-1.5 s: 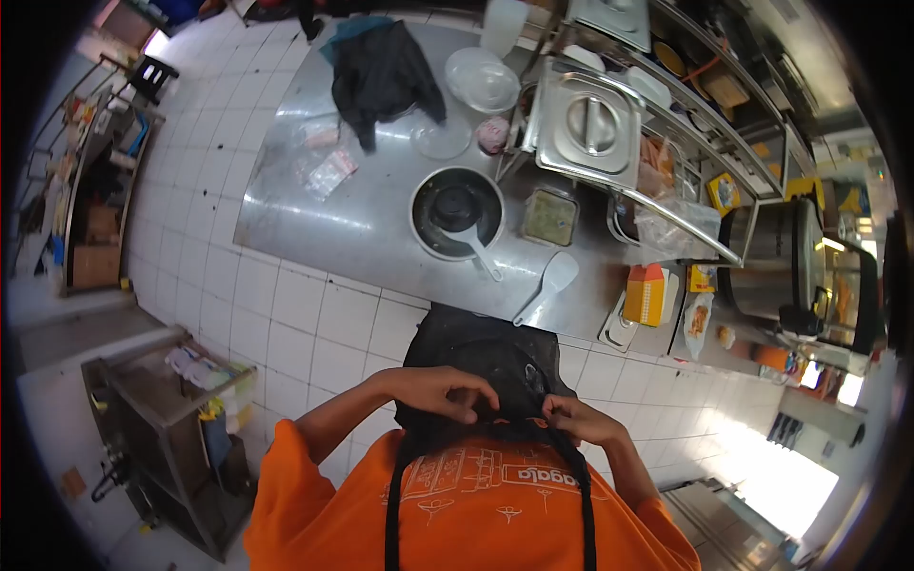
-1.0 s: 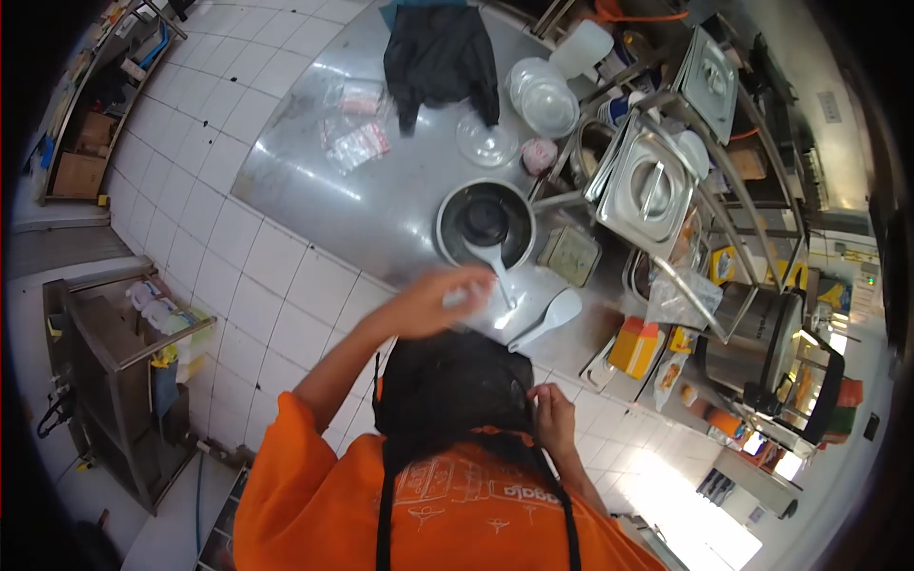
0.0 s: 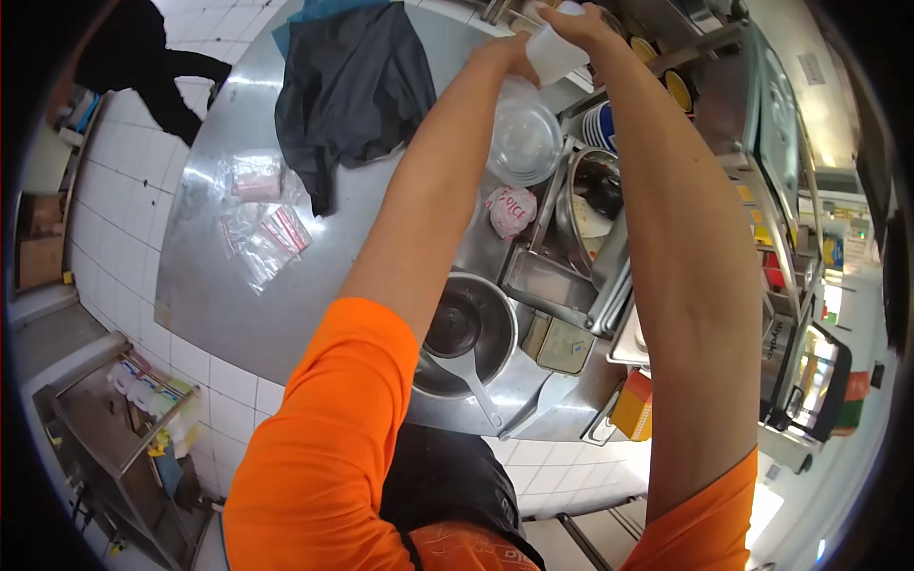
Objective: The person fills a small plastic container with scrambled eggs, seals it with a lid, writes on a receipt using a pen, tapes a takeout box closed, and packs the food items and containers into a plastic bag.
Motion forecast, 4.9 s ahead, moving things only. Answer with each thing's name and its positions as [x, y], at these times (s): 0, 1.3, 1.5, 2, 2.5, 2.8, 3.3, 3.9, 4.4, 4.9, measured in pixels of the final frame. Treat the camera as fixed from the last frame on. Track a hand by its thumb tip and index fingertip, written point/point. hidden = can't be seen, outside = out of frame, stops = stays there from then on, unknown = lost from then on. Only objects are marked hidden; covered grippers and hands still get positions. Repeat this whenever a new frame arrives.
stack of clear plastic containers and lids: [557, 47] [784, 549] [786, 556] [772, 570] hidden hidden hidden outside outside outside
small clear plastic container: hidden hidden hidden hidden hidden hidden [641, 511] [325, 329] hidden hidden
left hand: [536, 92]/[530, 45] [704, 554]/outside [715, 558]/outside unknown
right hand: [529, 22]/outside outside/[820, 520] unknown

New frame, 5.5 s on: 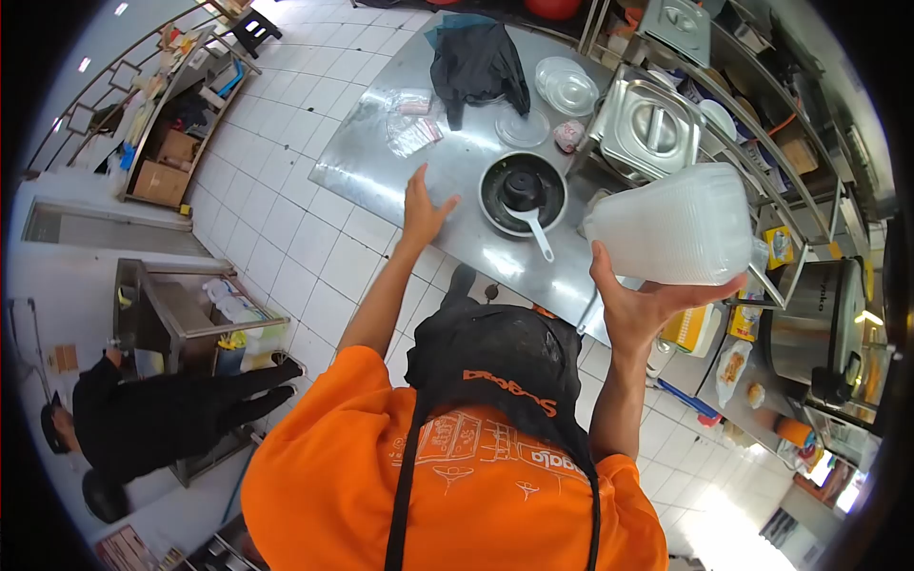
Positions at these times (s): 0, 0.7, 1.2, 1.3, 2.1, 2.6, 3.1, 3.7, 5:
stack of clear plastic containers and lids: [671, 226] [516, 86] [563, 13] [578, 15] hidden hidden hidden hidden hidden
small clear plastic container: [437, 200] [437, 200] [437, 200] [437, 200] [437, 200] [441, 193] [572, 381] [708, 530] [783, 514]
small clear plastic lid: [436, 196] [438, 180] [440, 170] [440, 170] [440, 170] [448, 173] [616, 417] [737, 563] [804, 528]
left hand: [457, 198]/[424, 165] [469, 77]/[493, 93] [546, 5]/[566, 18] [570, 6]/[586, 24] unknown
right hand: [598, 250]/[741, 274] [469, 121]/[535, 79] [548, 7]/[568, 0] outside unknown

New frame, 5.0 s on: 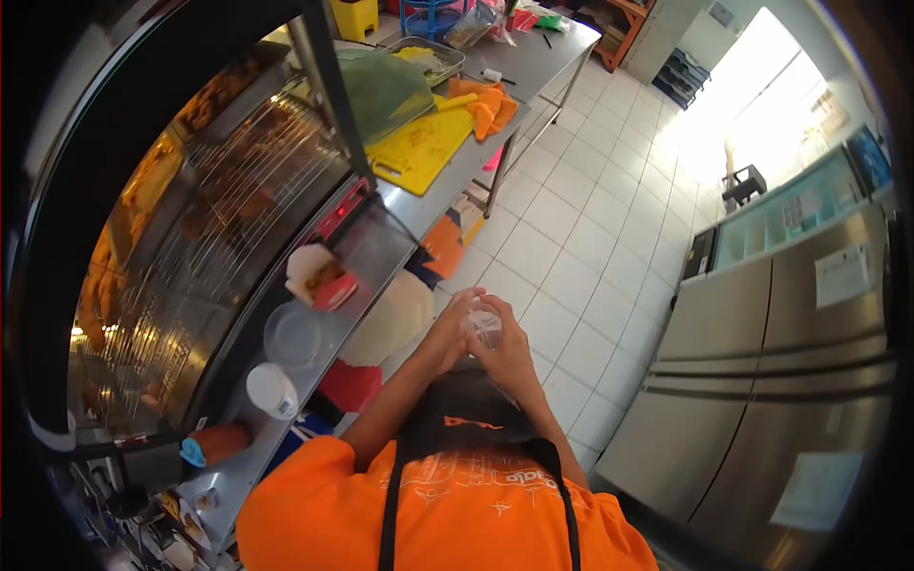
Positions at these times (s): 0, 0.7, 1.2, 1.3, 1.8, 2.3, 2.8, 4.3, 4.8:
small clear plastic container: [483, 325] [604, 118] [551, 58] [533, 55] [487, 91] [480, 51] [475, 35] [461, 61] [459, 66]
small clear plastic lid: [483, 321] [565, 75] outside outside outside hidden hidden hidden hidden
clear disposable glove: hidden [423, 66] [423, 66] [423, 66] [414, 64] [429, 42] [439, 37] [398, 60] [422, 77]
left hand: [467, 296]/[482, 291] [560, 110]/[535, 116] [531, 45]/[546, 55] [517, 52]/[534, 55] [469, 92]/[474, 88] [470, 48]/[466, 51] [469, 31]/[454, 33] [443, 55]/[442, 64] [442, 61]/[444, 68]
right hand: [469, 336]/[486, 299] [610, 110]/[604, 119] [555, 47]/[548, 55] [530, 43]/[526, 47] [416, 58]/[419, 61] [431, 38]/[427, 41] [435, 32]/[428, 44] [391, 67]/[381, 60] [429, 85]/[412, 84]

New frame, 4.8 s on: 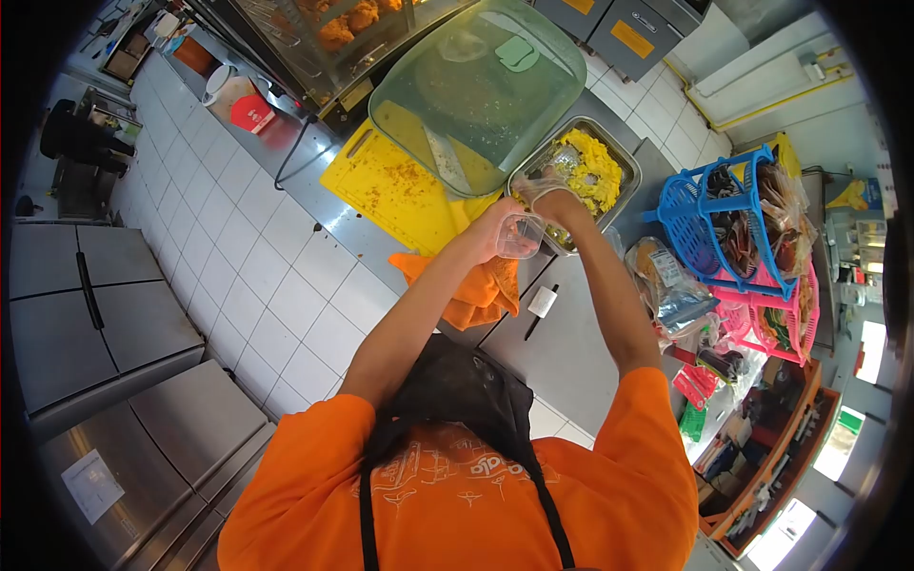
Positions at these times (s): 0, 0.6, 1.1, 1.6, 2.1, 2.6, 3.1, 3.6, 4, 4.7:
small clear plastic container: [518, 236] [510, 231] [542, 196] [560, 209] [567, 220] [506, 232] [504, 227] [523, 218] [507, 238] [579, 355]
clear disposable glove: [541, 188] [551, 188] [614, 197] [613, 228] [610, 231] [580, 190] [586, 221] [568, 231] [589, 205] [626, 248]
small gray scoop: hidden [562, 161] [605, 167] [580, 194] [571, 215] [564, 165] [560, 209] [532, 201] [565, 175] [566, 160]
left hand: [522, 204]/[531, 215] [509, 199]/[520, 211] [527, 171]/[547, 182] [549, 180]/[576, 192] [555, 188]/[586, 199] [501, 210]/[524, 217] [495, 203]/[521, 210] [512, 192]/[536, 199] [495, 208]/[521, 217] [594, 343]/[579, 333]
right hand: [521, 198]/[532, 175] [528, 193]/[538, 191] [602, 171]/[596, 183] [600, 214]/[595, 201] [591, 230]/[582, 224] [563, 184]/[563, 179] [572, 200]/[561, 207] [549, 225]/[550, 209] [573, 205]/[573, 200] [619, 231]/[611, 224]

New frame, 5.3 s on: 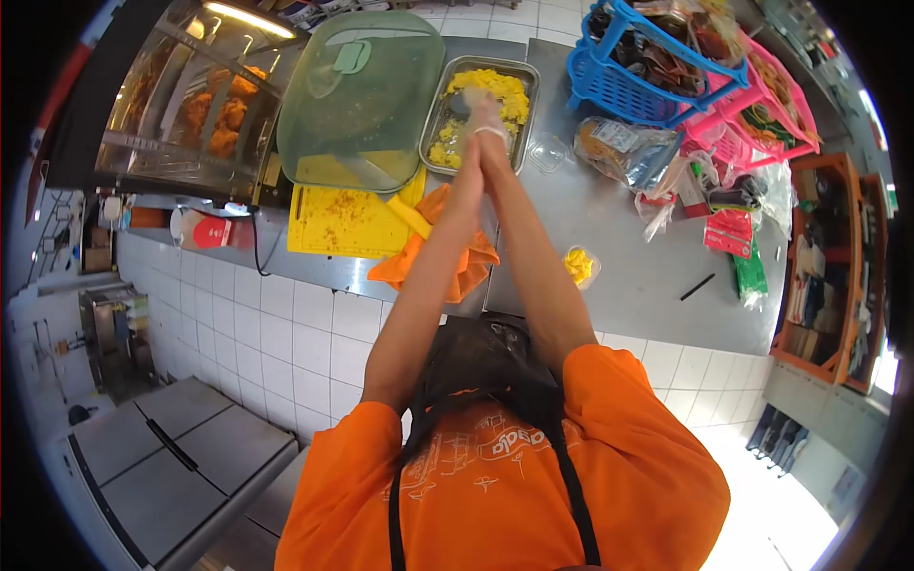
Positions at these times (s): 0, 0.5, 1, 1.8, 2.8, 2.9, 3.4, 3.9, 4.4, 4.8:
small clear plastic lid: [547, 153] [547, 153] [547, 153] [602, 209] [582, 264] [586, 263] [591, 261] [596, 259] hidden hidden
clear disposable glove: [483, 117] [464, 142] [468, 155] stops
small white paper slip: [516, 230] [518, 224] [518, 226] [646, 286] [595, 281] [597, 279] [596, 299] [631, 235] [628, 253] hidden
left hand: [465, 137]/[477, 142] [485, 153]/[460, 145] [512, 206]/[508, 199] [582, 200]/[577, 196] [565, 262]/[560, 254] [575, 255]/[569, 244] [599, 276]/[608, 255] [597, 277]/[603, 266] stops
right hand: [481, 102]/[484, 96] [505, 239]/[512, 223] [527, 245]/[539, 244] [669, 263]/[662, 271] [588, 269]/[596, 274] [590, 267]/[595, 275] [602, 274]/[594, 280] [632, 233]/[631, 217] [603, 245]/[616, 258] [607, 111]/[604, 93]

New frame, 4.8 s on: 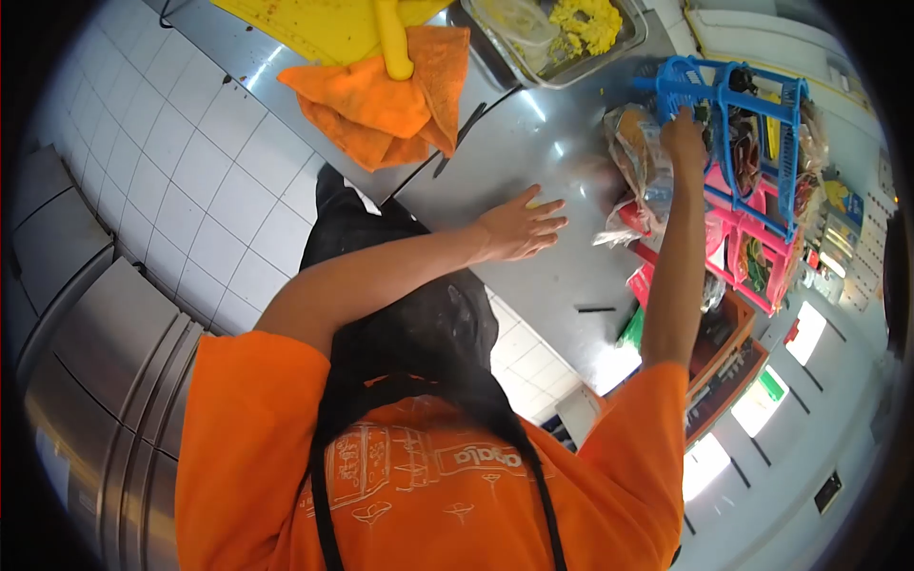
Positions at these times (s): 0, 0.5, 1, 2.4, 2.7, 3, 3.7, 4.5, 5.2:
small green seasoning packet: hidden hidden [594, 178] [546, 216] stops
red takeout box of food: hidden hidden hidden hidden hidden hidden [83, 77] [293, 385] [585, 385]
long white receipt: hidden hidden hidden hidden hidden hidden hidden [328, 249] [551, 290]
left hand: [538, 248]/[552, 236] [541, 249]/[560, 234] [432, 183]/[438, 176] [128, 271]/[135, 282] [98, 212]/[102, 224] unknown
right hand: [675, 125]/[684, 112] [684, 103]/[688, 98] [592, 209]/[607, 188] unknown

